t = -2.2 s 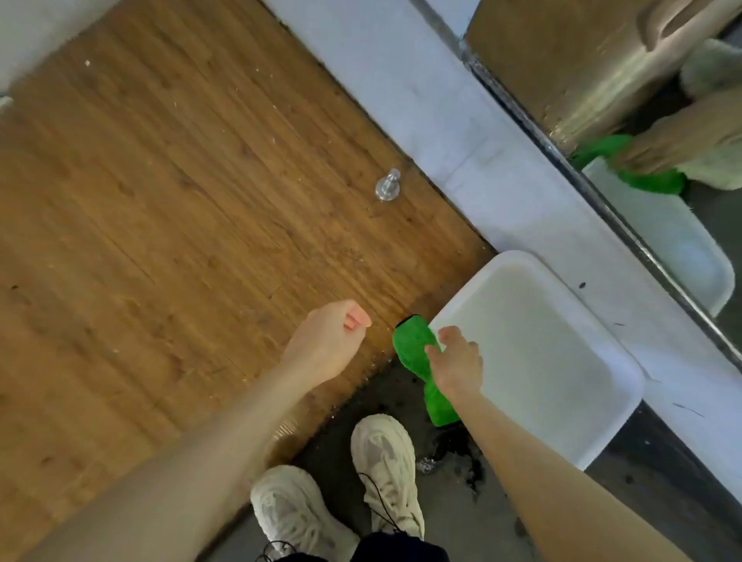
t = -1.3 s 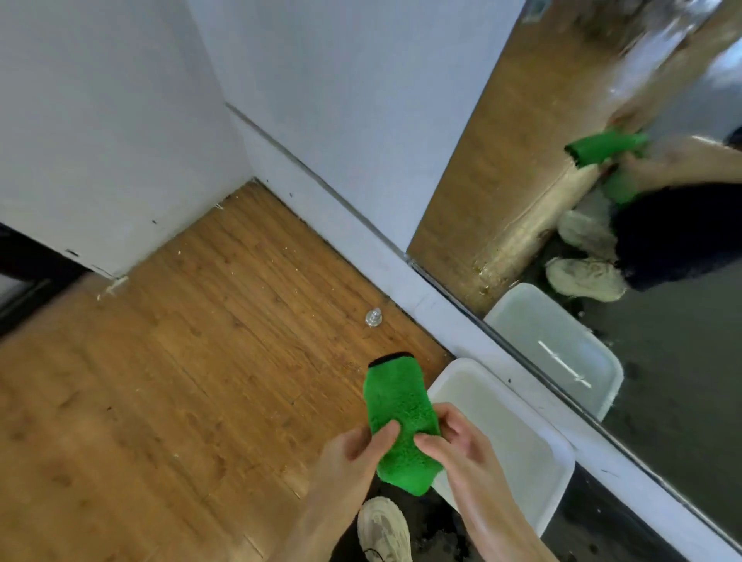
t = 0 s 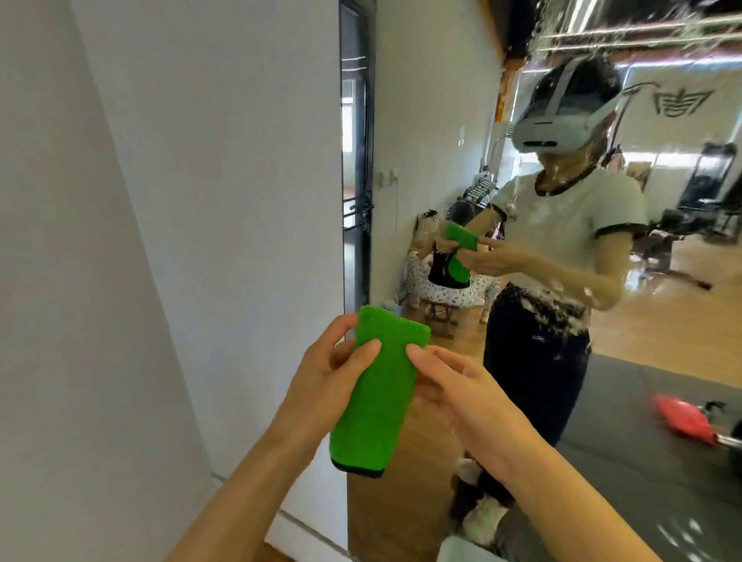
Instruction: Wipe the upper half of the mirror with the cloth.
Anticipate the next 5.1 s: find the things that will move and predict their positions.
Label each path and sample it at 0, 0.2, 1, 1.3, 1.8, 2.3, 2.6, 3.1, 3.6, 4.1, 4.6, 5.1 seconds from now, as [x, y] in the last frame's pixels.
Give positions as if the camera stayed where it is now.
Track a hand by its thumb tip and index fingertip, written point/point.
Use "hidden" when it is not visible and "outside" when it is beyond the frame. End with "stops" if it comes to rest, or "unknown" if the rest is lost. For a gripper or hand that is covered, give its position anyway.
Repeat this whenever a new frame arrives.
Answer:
green cloth: [376, 392] [421, 374] [480, 300] [426, 256] [397, 127] outside outside outside outside outside outside outside
left hand: [378, 340]/[383, 321] [420, 340]/[415, 303] [479, 284]/[477, 288] [426, 239]/[434, 237] [394, 149]/[393, 108] outside outside outside outside [363, 16]/outside [364, 16]/outside [351, 40]/outside
right hand: [407, 354]/[394, 351] [450, 323]/[433, 324] [482, 274]/[469, 264] [444, 263]/[455, 229] [358, 149]/[354, 99] outside outside outside outside outside outside outside

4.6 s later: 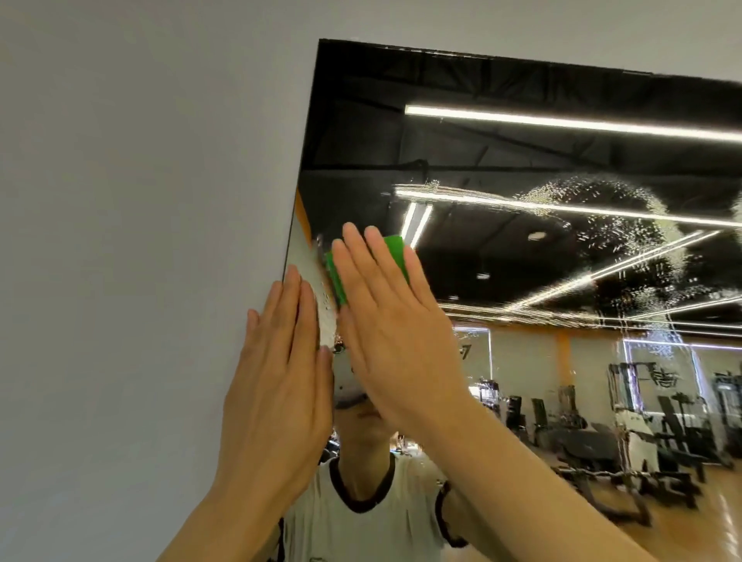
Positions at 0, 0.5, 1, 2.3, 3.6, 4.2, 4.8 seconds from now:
green cloth: [371, 275] [362, 232] [325, 220] [391, 247] [449, 331] [527, 355] [658, 340]
left hand: [328, 339]/[302, 281] [302, 363]/[281, 306] [307, 374]/[285, 326] [340, 428]/[311, 360] [383, 427]/[366, 360] [386, 429]/[368, 368] [388, 431]/[370, 366]
right hand: [353, 298]/[349, 242] [347, 261]/[335, 203] [303, 246]/[295, 199] [365, 271]/[364, 216] [430, 362]/[425, 299] [502, 377]/[496, 317] [627, 342]/[651, 290]

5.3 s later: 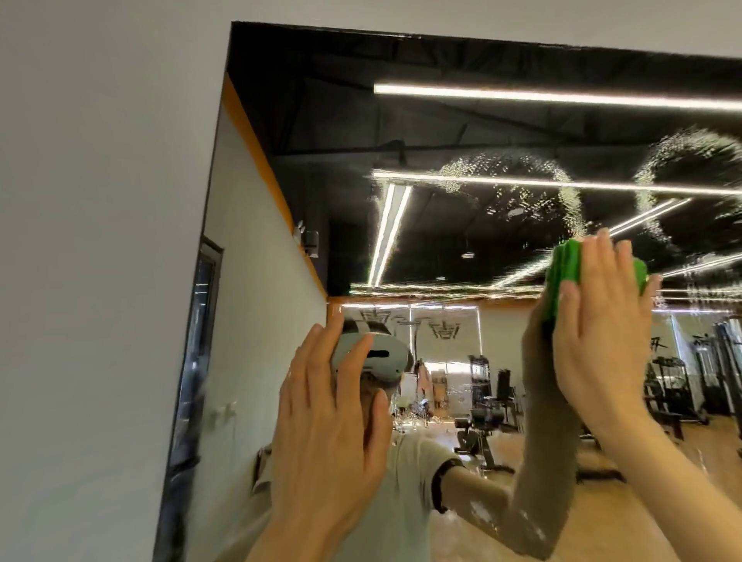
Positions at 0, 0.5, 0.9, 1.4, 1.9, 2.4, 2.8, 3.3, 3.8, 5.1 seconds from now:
green cloth: [596, 280] [568, 242] [479, 215] [489, 215] [490, 187] [471, 166] [441, 178] [549, 296] [516, 343] [638, 221]
left hand: [377, 393]/[360, 332] [377, 396]/[361, 336] [378, 394]/[363, 335] [380, 385]/[365, 326] [401, 277]/[378, 230] [402, 278]/[385, 240] [402, 280]/[384, 240] [407, 275]/[381, 239] [405, 277]/[381, 242] [538, 329]/[519, 279]
right hand: [577, 279]/[599, 234] [545, 243]/[565, 200] [457, 226]/[452, 182] [464, 229]/[464, 183] [475, 194]/[466, 147] [456, 164]/[446, 120] [422, 188]/[417, 141] [532, 322]/[517, 270] [507, 379]/[473, 329] [623, 231]/[610, 185]

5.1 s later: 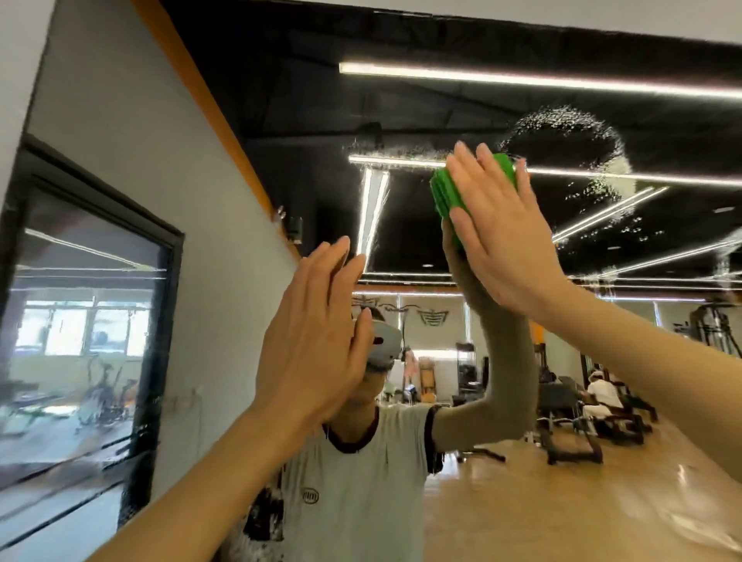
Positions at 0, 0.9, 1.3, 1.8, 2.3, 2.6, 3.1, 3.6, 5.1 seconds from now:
green cloth: [475, 195] [544, 268] [621, 291] [587, 254] [522, 207] [428, 180] [481, 159] [607, 156] [715, 253]
left hand: [363, 307]/[351, 254] [364, 310]/[349, 260] [366, 313]/[354, 263] [369, 313]/[358, 265] [367, 318]/[359, 268] [388, 313]/[376, 259] [424, 311]/[409, 262] [426, 311]/[409, 263] [495, 323]/[466, 270]
right hand: [455, 205]/[454, 157] [511, 274]/[528, 224] [592, 293]/[618, 245] [563, 251]/[583, 204] [501, 213]/[510, 165] [404, 188]/[406, 144] [453, 160]/[464, 110] [575, 152]/[603, 110] [693, 251]/[726, 216]

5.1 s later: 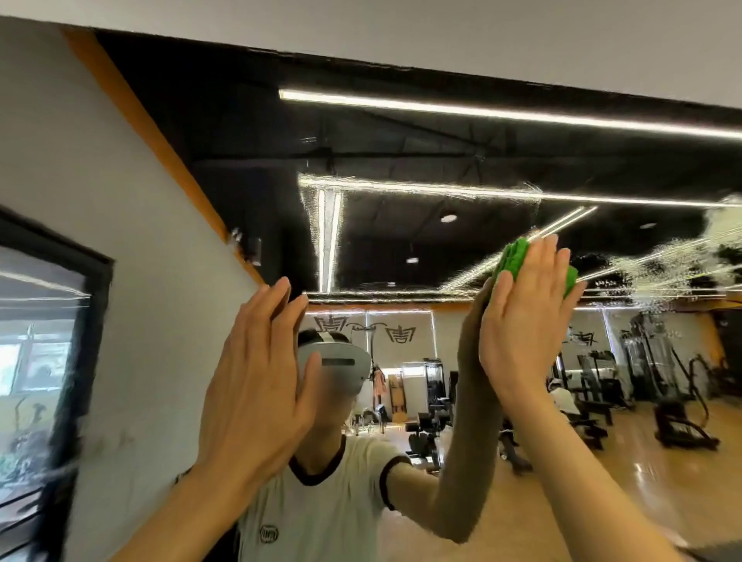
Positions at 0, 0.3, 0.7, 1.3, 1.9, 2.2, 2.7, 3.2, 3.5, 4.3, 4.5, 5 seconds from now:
green cloth: [534, 273] [388, 280] [403, 275] [452, 190] [548, 373] [552, 282] [530, 271] [514, 261] [499, 389] [432, 300] [430, 440] [411, 417]
right hand: [512, 272]/[545, 239] [370, 303]/[369, 249] [384, 295]/[385, 242] [436, 193]/[435, 151] [540, 401]/[512, 349] [535, 303]/[526, 254] [509, 282]/[507, 237] [497, 279]/[494, 227] [495, 415]/[464, 364] [423, 329]/[411, 278] [433, 464]/[394, 427] [406, 439]/[370, 405]

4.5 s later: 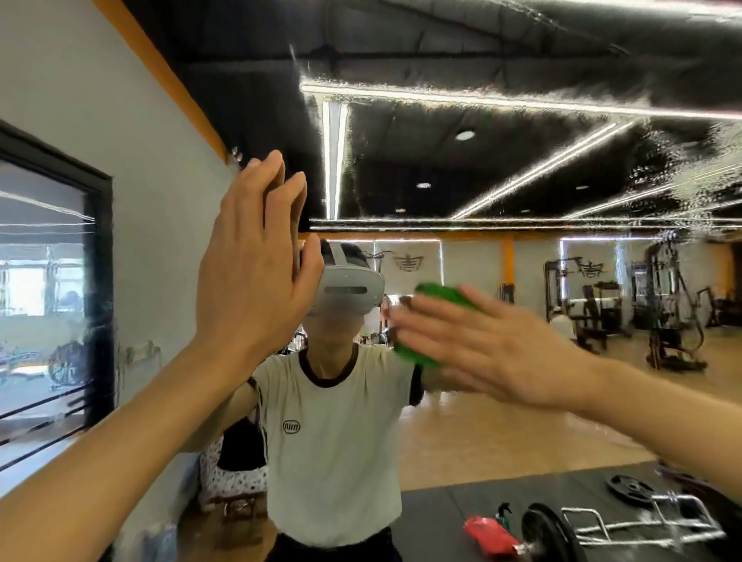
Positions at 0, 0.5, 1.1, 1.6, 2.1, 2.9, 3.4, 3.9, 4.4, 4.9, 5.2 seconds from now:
green cloth: [434, 323] [415, 302] [391, 179] [339, 257] [300, 308] [253, 265] [222, 264] [191, 201] [140, 181] [126, 158] [108, 207]
left hand: [308, 232]/[287, 178] [310, 237]/[293, 181] [197, 289]/[176, 235] [197, 290]/[177, 233] [199, 294]/[179, 239] [149, 295]/[153, 235] [1, 336]/[4, 276] [1, 334]/[9, 275] [1, 335]/[5, 276] outside [7, 334]/outside
right hand: [436, 346]/[397, 311] [409, 325]/[373, 289] [378, 217]/[354, 156] [336, 283]/[297, 245] [297, 336]/[256, 297] [223, 310]/[211, 237] [205, 302]/[181, 236] [171, 241]/[161, 171] [124, 222]/[106, 149] [104, 192]/[98, 119] [99, 251]/[65, 183]

